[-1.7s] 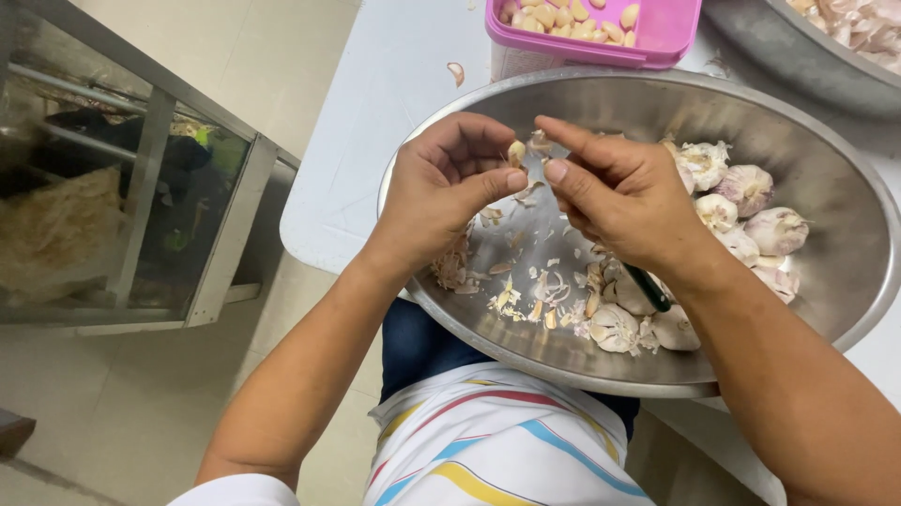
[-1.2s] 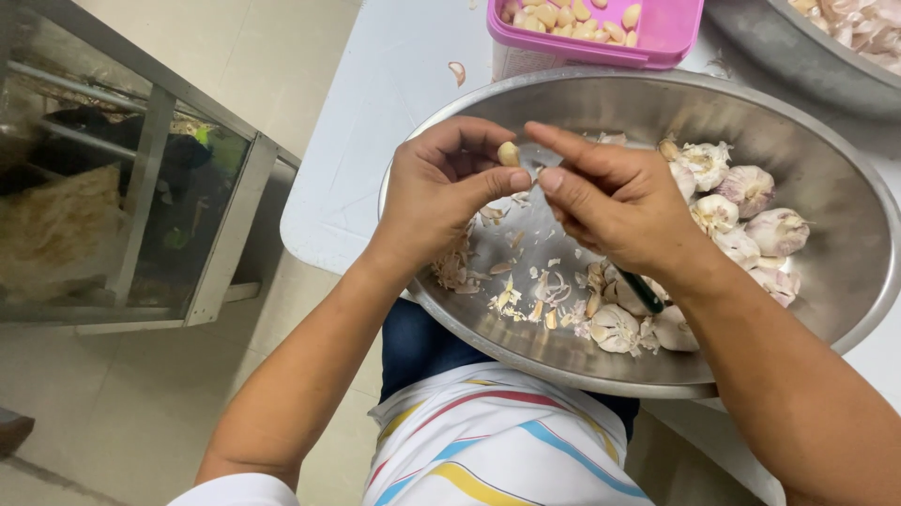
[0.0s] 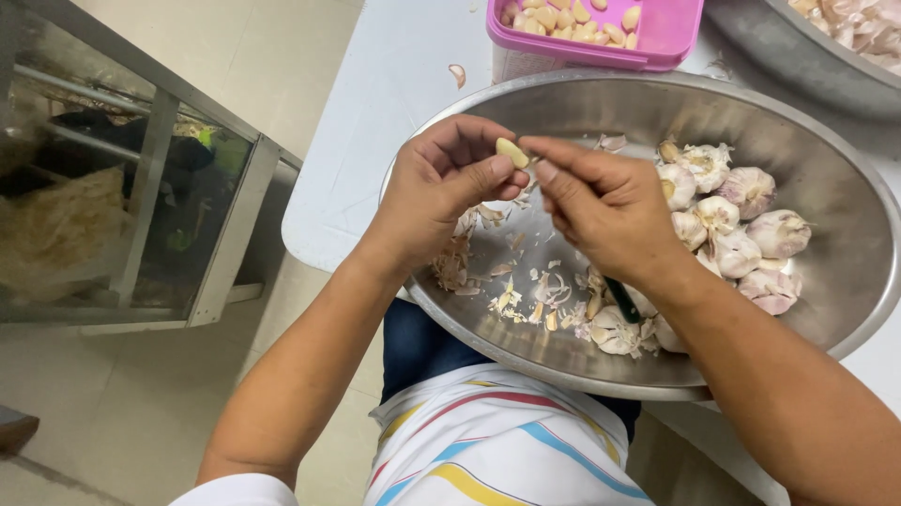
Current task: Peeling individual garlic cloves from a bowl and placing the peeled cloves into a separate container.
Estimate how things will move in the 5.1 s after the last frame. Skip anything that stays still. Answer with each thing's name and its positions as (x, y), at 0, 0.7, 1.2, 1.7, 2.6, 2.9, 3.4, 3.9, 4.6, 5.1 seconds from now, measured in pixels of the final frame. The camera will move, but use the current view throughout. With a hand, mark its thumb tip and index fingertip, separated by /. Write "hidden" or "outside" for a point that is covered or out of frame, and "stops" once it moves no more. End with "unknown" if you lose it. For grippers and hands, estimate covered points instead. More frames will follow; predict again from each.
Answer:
small green-handled knife: (591, 250) (669, 224) (714, 209) (721, 206) (598, 255) (623, 239) (591, 259) (586, 255) (591, 244) (593, 245)
garlic clove: hidden hidden (604, 224) (582, 214) (529, 191) (490, 166) (492, 162) (504, 167) (519, 169) (515, 170)
left hand: (510, 164)/(513, 145) (599, 23)/(576, 69) (513, 201)/(487, 209) (584, 223)/(588, 234) (526, 189)/(519, 191) (495, 164)/(500, 161) (499, 165)/(500, 143) (501, 176)/(503, 149) (497, 140)/(509, 164) (518, 181)/(515, 158)
right hand: (541, 177)/(521, 148) (592, 185)/(572, 181) (614, 157)/(596, 129) (627, 151)/(611, 134) (512, 210)/(521, 196) (546, 190)/(548, 171) (527, 191)/(508, 156) (527, 184)/(512, 146) (536, 173)/(516, 145) (539, 175)/(518, 148)

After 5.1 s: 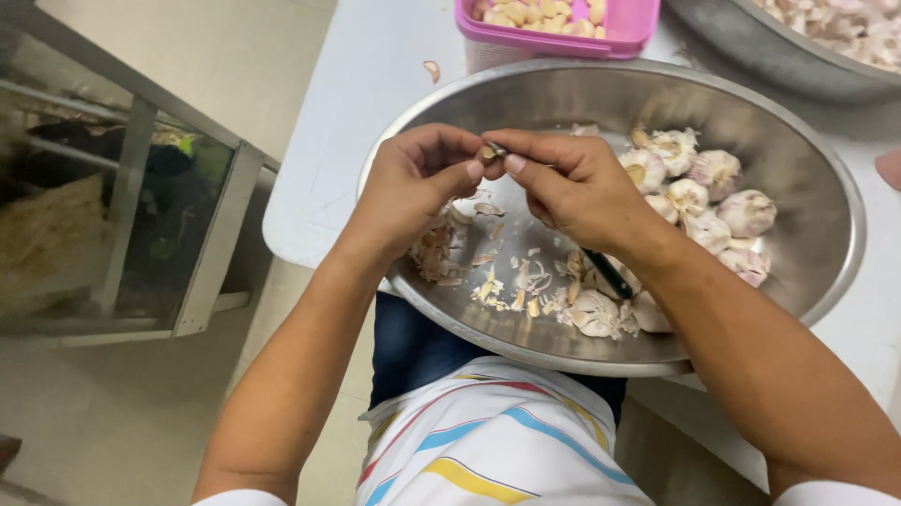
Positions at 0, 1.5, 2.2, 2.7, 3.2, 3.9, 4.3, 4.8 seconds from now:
small green-handled knife: (566, 225) (556, 231) (552, 242) (550, 249) (553, 237) (571, 227) (555, 228) (552, 231)
garlic clove: (487, 155) (474, 145) (476, 152) (480, 159) (462, 148) (463, 136) (476, 148) (476, 151)
left hand: (491, 166)/(488, 144) (489, 159)/(477, 136) (487, 163)/(473, 143) (481, 166)/(472, 151) (476, 156)/(456, 134) (469, 151)/(469, 123) (484, 167)/(477, 142) (484, 167)/(478, 146)
right hand: (511, 159)/(490, 134) (507, 168)/(485, 132) (503, 171)/(481, 133) (506, 168)/(485, 134) (528, 139)/(511, 106) (509, 170)/(497, 112) (503, 177)/(486, 131) (502, 179)/(484, 131)

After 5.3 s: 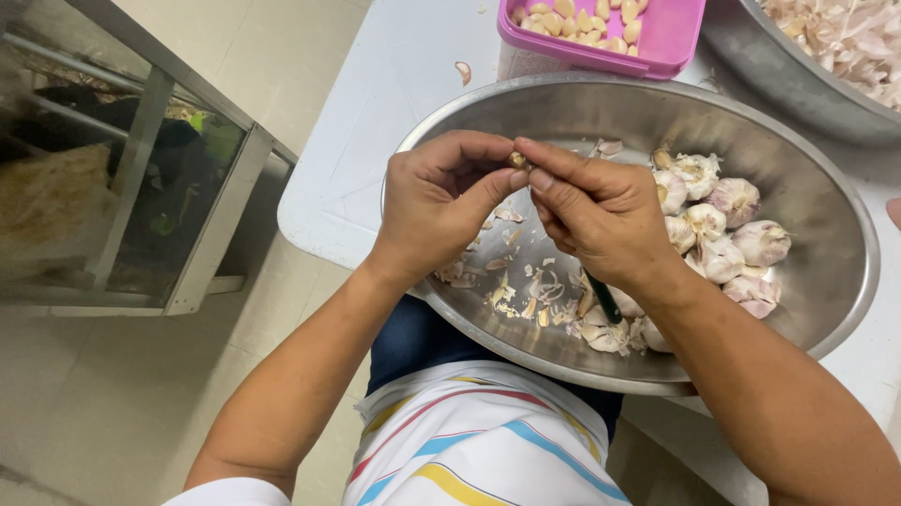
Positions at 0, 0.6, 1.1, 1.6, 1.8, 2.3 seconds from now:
small green-handled knife: (577, 247) (594, 233) (581, 254) (579, 257) (584, 262) (596, 240)
garlic clove: (518, 160) (477, 130) (475, 124) (470, 123) (471, 123) (465, 118)
left hand: (523, 178)/(517, 154) (484, 143)/(472, 123) (480, 136)/(474, 114) (473, 132)/(468, 113) (475, 132)/(469, 113) (467, 123)/(464, 110)
right hand: (539, 182)/(522, 142) (595, 145)/(585, 107) (513, 253)/(479, 232) (507, 247)/(505, 238) (507, 251)/(481, 216) (533, 207)/(510, 186)

